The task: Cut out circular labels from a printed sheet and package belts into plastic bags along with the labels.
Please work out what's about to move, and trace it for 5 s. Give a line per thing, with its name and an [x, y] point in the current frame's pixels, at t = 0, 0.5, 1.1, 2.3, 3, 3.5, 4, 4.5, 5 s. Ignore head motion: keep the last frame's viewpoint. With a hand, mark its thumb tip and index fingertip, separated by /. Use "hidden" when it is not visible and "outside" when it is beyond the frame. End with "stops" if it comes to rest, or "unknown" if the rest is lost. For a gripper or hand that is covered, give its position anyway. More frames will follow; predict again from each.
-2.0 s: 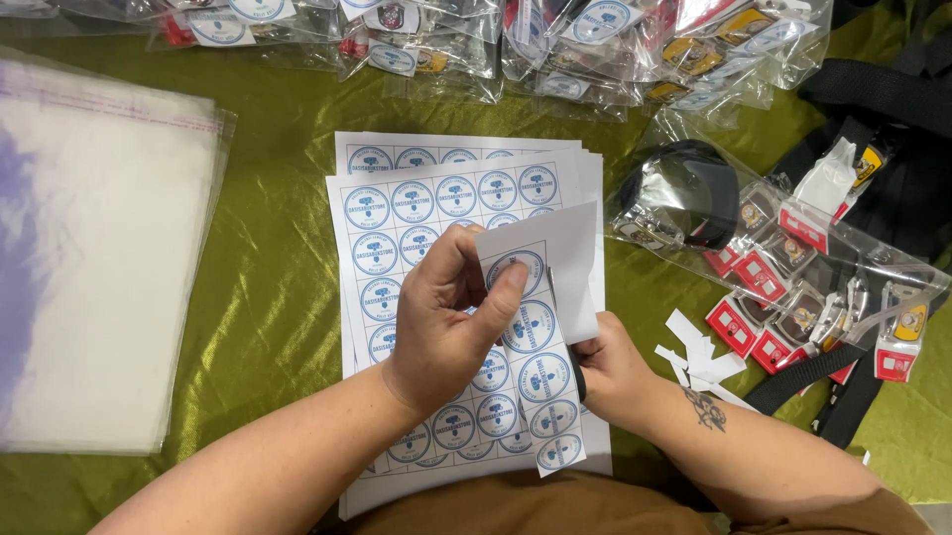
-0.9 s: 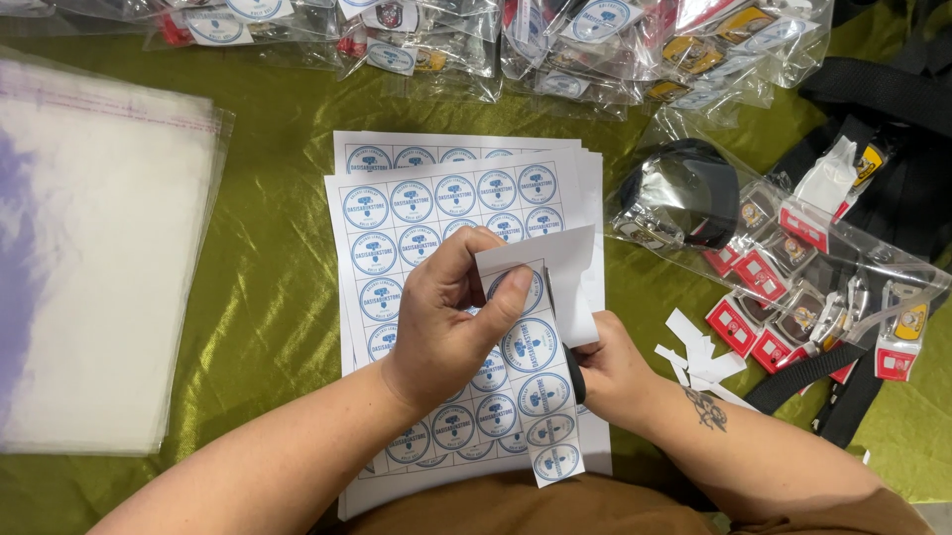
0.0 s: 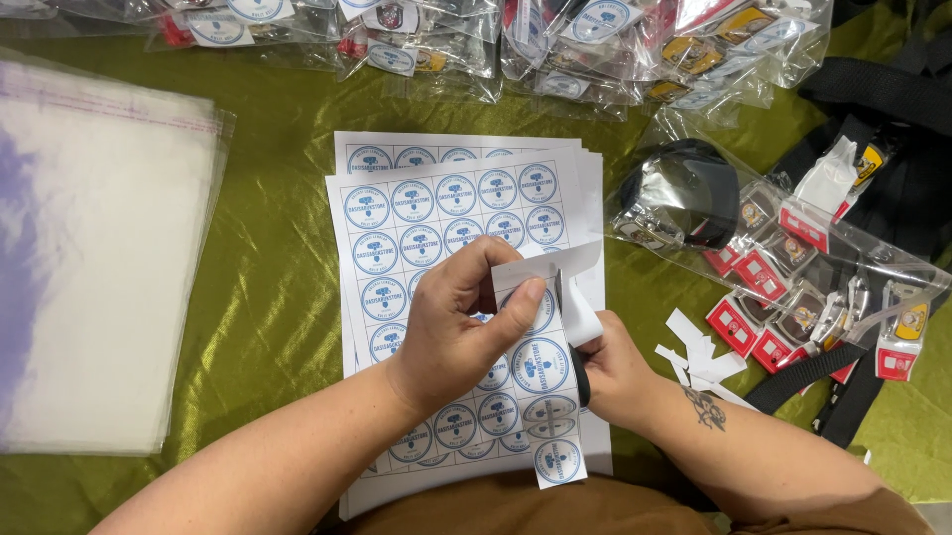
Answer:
strip of round blue labels: [540, 366] [536, 365] [575, 349] [602, 390] [575, 340] [539, 359] [556, 356] [399, 262] [438, 272]
black-handled scissors: [574, 354] [569, 348] hidden hidden [604, 344] [580, 329] [585, 334] [557, 318] [563, 315]
left hand: [534, 285]/[529, 289] [533, 284]/[527, 288] [568, 324]/[552, 318] [516, 297]/[567, 238] [567, 317]/[550, 322] [529, 298]/[564, 227] [572, 327]/[571, 314] [525, 258]/[490, 191] [527, 248]/[524, 267]
right hand: [533, 367]/[528, 351] [532, 361]/[524, 351] [554, 341]/[546, 326] [545, 336]/[550, 345] [552, 321]/[558, 326] [537, 332]/[566, 351] [556, 323]/[577, 338] [523, 350]/[537, 342] [526, 351]/[536, 332]

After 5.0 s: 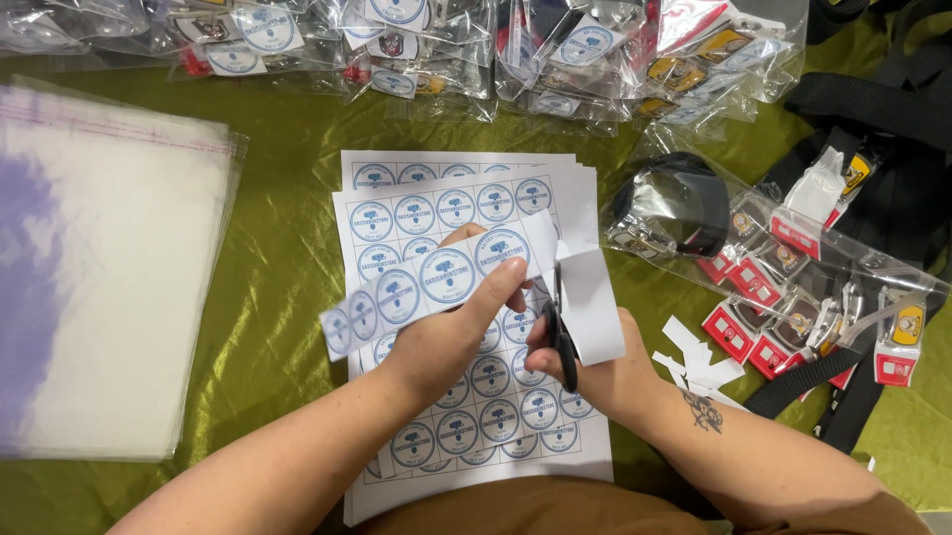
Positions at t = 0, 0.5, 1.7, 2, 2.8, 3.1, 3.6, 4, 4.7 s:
strip of round blue labels: [434, 282] [418, 320] [393, 308] [391, 304] [408, 299] [413, 299] [412, 301] stops
black-handled scissors: [558, 324] [566, 340] [543, 344] [543, 335] [550, 332] [550, 331] [550, 329] stops
left hand: [519, 258]/[518, 277] [532, 284]/[531, 276] [503, 267]/[493, 281] [503, 265]/[495, 279] [523, 280]/[503, 289] [524, 281]/[508, 288] [526, 278]/[508, 288] [522, 274]/[503, 291] [523, 277]/[502, 295]
right hand: [522, 360]/[533, 341] [530, 376]/[543, 362] [546, 403]/[507, 363] [548, 392]/[510, 358] [553, 375]/[511, 352] [554, 374]/[512, 353] [554, 373]/[512, 349] [548, 366]/[518, 354] [538, 364]/[527, 371]

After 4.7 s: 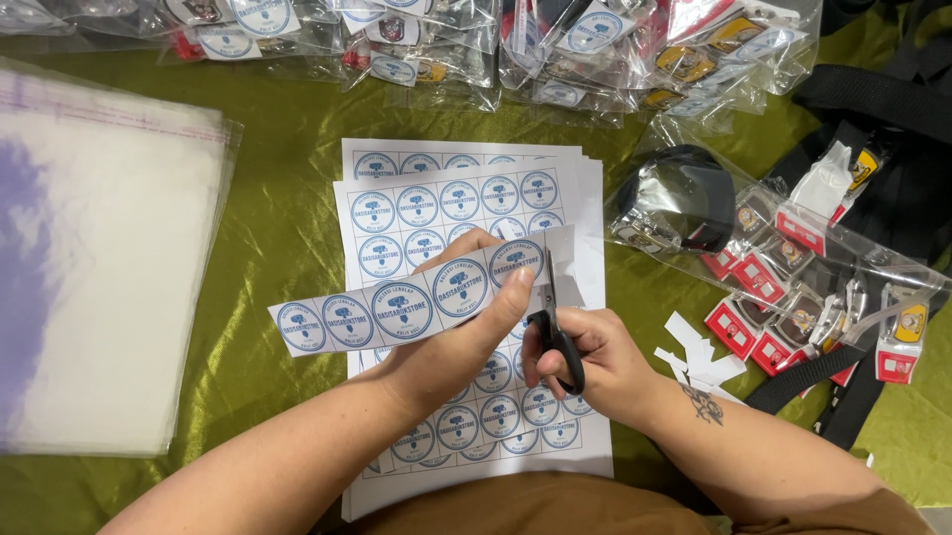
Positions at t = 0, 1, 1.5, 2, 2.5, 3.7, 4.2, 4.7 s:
left hand: [529, 274]/[507, 292] [528, 272]/[514, 291] [527, 273]/[514, 290] [524, 271]/[513, 286] [525, 271]/[512, 288] [522, 267]/[509, 288] [522, 267]/[509, 288] [532, 275]/[536, 276]
right hand: [543, 362]/[530, 368] [561, 379]/[526, 371] [562, 380]/[525, 373] [561, 379]/[526, 371] [556, 374]/[528, 371] [545, 368]/[530, 373] [539, 364]/[532, 371] [547, 364]/[529, 359]

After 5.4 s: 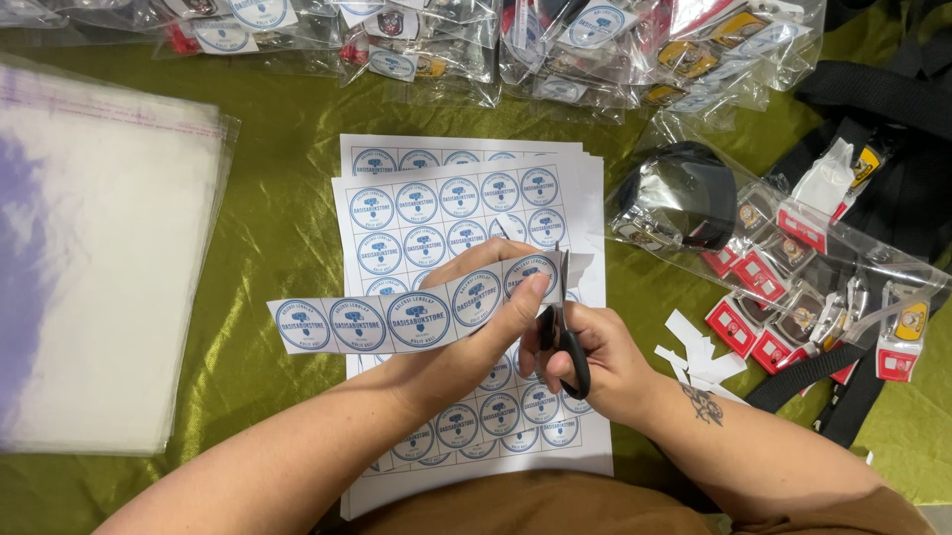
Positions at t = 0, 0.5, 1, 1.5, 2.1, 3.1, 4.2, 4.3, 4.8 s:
strip of round blue labels: [419, 318] [420, 319] [421, 319] [420, 319] [403, 290] [369, 277] [417, 279] stops
black-handled scissors: [561, 320] [560, 317] [559, 313] [559, 310] [558, 304] [760, 278] [778, 285] [806, 287] [575, 354]
long white paper offcut: hidden hidden hidden hidden [550, 268] [684, 267] [794, 394] stops
left hand: [545, 283]/[546, 285] [544, 280]/[541, 290] [544, 278]/[542, 289] [543, 276]/[540, 289] [524, 250]/[529, 251] [494, 231]/[488, 233] [543, 260]/[516, 274] [543, 260]/[520, 275] [538, 242]/[530, 247]
right hand: [558, 364]/[539, 359] [553, 356]/[535, 367] [552, 353]/[541, 368] [547, 350]/[542, 365] [544, 339]/[534, 344] [682, 321]/[695, 334] [788, 325]/[815, 340] [791, 319]/[777, 313] [533, 393]/[520, 368]

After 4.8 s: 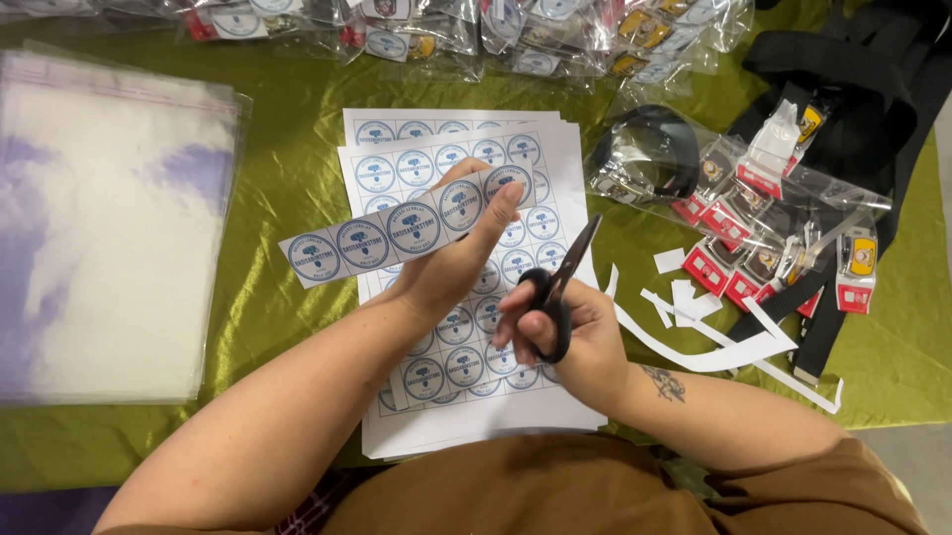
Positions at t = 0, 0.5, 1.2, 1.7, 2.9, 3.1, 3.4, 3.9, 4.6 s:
strip of round blue labels: [409, 227] [424, 223] [445, 214] [421, 209] [409, 221] [425, 223] stops
black-handled scissors: [556, 285] [599, 198] [612, 204] [527, 270] [521, 274] [529, 279] [532, 276] [532, 274] [528, 266]
left hand: [517, 186]/[511, 197] [529, 195]/[516, 218] [524, 202]/[511, 196] [489, 173]/[500, 189] [479, 193]/[484, 212] [497, 204]/[481, 237] [503, 209]/[486, 251] [504, 210]/[488, 243] [501, 205]/[488, 239]
right hand: [521, 319]/[509, 306] [549, 214]/[552, 214] [569, 205]/[571, 210] [494, 307]/[491, 282] [522, 315]/[485, 297] [530, 316]/[505, 297] [530, 314]/[508, 297] [531, 314]/[515, 297] [526, 306]/[501, 296]

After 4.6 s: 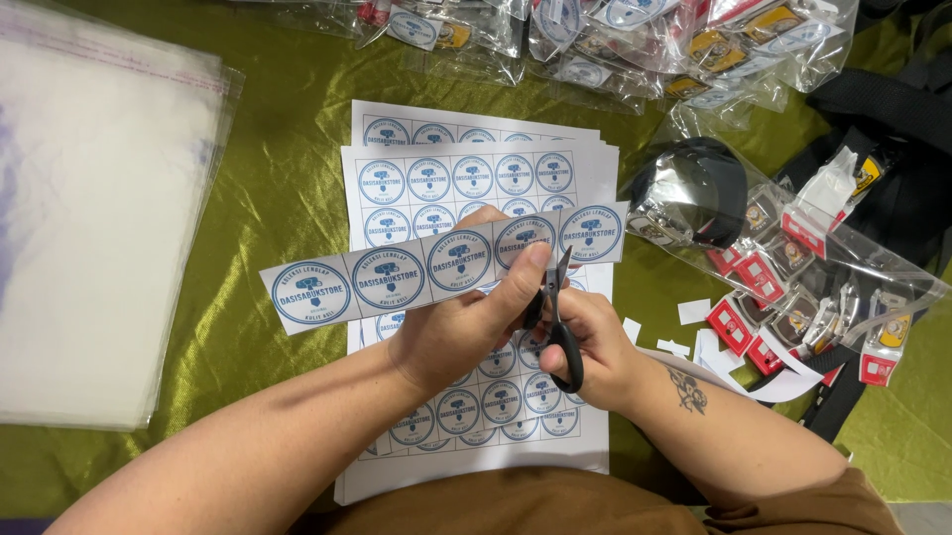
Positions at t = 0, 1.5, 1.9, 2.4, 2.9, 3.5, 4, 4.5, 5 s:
strip of round blue labels: [454, 263] [450, 256] [450, 256] [456, 258] [461, 258] [460, 259] [464, 261] [464, 258] [434, 233]
black-handled scissors: [553, 309] [546, 295] [546, 293] [552, 294] [554, 294] [550, 292] [555, 291] [553, 291] [629, 269]
left hand: [542, 252]/[520, 285] [536, 247]/[530, 268] [537, 244]/[533, 260] [541, 250]/[520, 283] [549, 254]/[528, 292] [551, 252]/[535, 298] [558, 260]/[534, 320] [556, 253]/[546, 274] [534, 213]/[526, 217]
right hand: [550, 363]/[516, 331] [536, 341]/[515, 334] [532, 337]/[520, 342] [539, 340]/[516, 330] [541, 335]/[519, 335] [538, 332]/[519, 334] [547, 328]/[520, 336] [542, 327]/[523, 333] [571, 292]/[565, 279]

